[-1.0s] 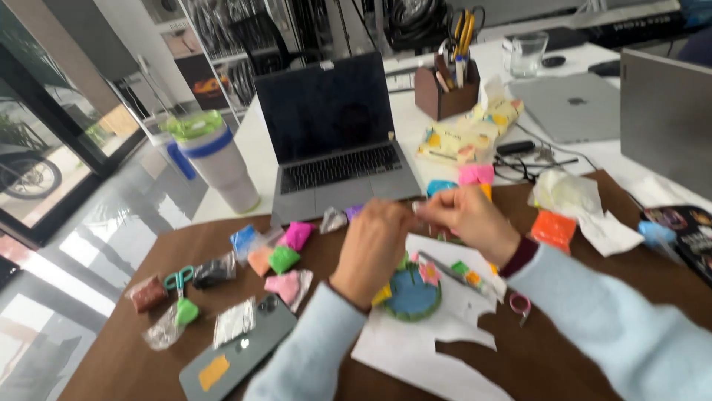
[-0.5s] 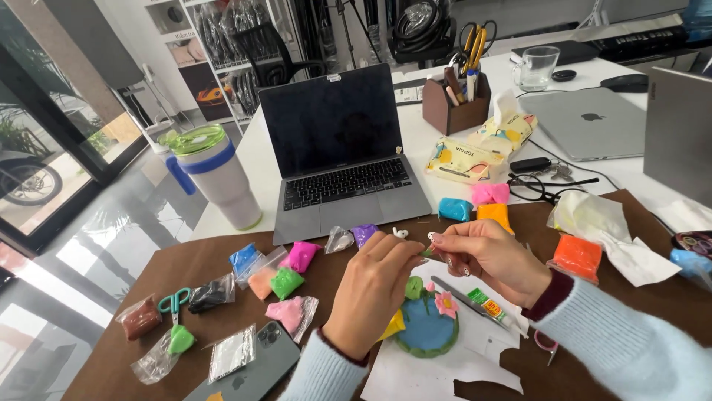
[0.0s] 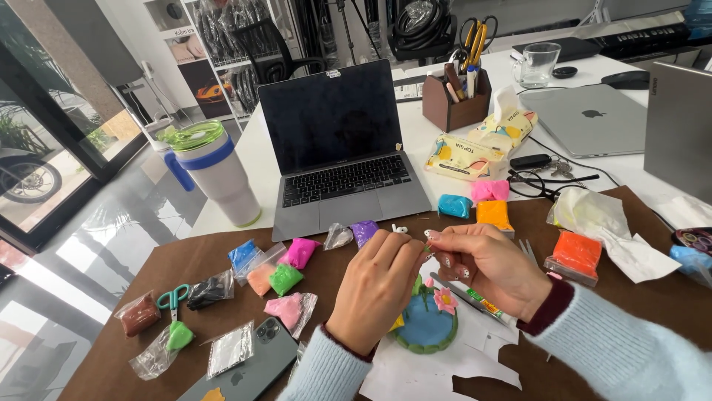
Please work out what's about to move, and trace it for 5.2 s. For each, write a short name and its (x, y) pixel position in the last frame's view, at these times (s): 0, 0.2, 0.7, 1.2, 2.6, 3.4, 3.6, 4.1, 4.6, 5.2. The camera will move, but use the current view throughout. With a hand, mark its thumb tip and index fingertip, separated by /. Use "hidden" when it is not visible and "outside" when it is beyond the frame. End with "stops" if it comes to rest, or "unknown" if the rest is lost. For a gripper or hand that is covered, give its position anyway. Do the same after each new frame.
thin stick with green clay: (427, 248) (427, 252) (426, 250) (425, 248) (426, 251) (434, 254) (434, 254) (430, 253) (433, 259) (435, 262)
left hand: (424, 251)/(419, 251) (401, 252)/(413, 264) (418, 248)/(410, 272) (428, 255)/(423, 245) (415, 253)/(418, 249) (423, 257)/(427, 249) (421, 255)/(428, 252) (423, 259)/(426, 250) (426, 263)/(426, 254) (431, 266)/(433, 259)
right hand: (428, 236)/(447, 256) (422, 239)/(443, 259) (425, 263)/(418, 252) (432, 248)/(436, 258) (433, 257)/(430, 253) (433, 241)/(458, 270) (439, 260)/(437, 260) (444, 252)/(443, 262) (440, 254)/(446, 268) (438, 263)/(438, 274)

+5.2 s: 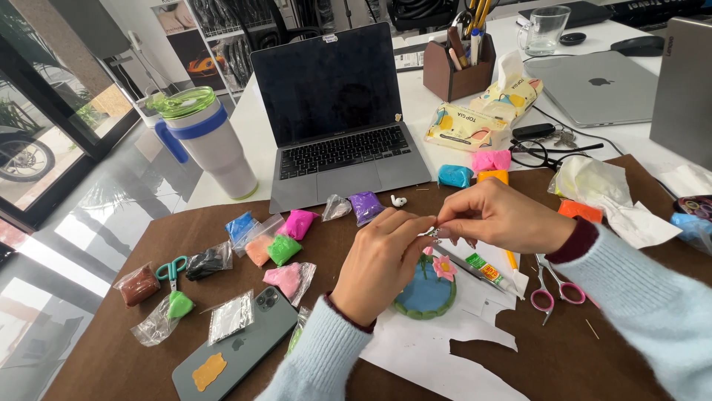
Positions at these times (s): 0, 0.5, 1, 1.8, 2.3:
thin stick with green clay: (435, 228) (438, 227) (451, 256) hidden hidden
left hand: (431, 232)/(433, 225) (420, 232)/(418, 236) (361, 328)/(363, 333) (448, 264)/(459, 245) (438, 261)/(437, 266)
right hand: (438, 230)/(438, 241) (441, 221)/(452, 236) (450, 254)/(459, 250) (452, 258)/(447, 285) (448, 268)/(452, 289)

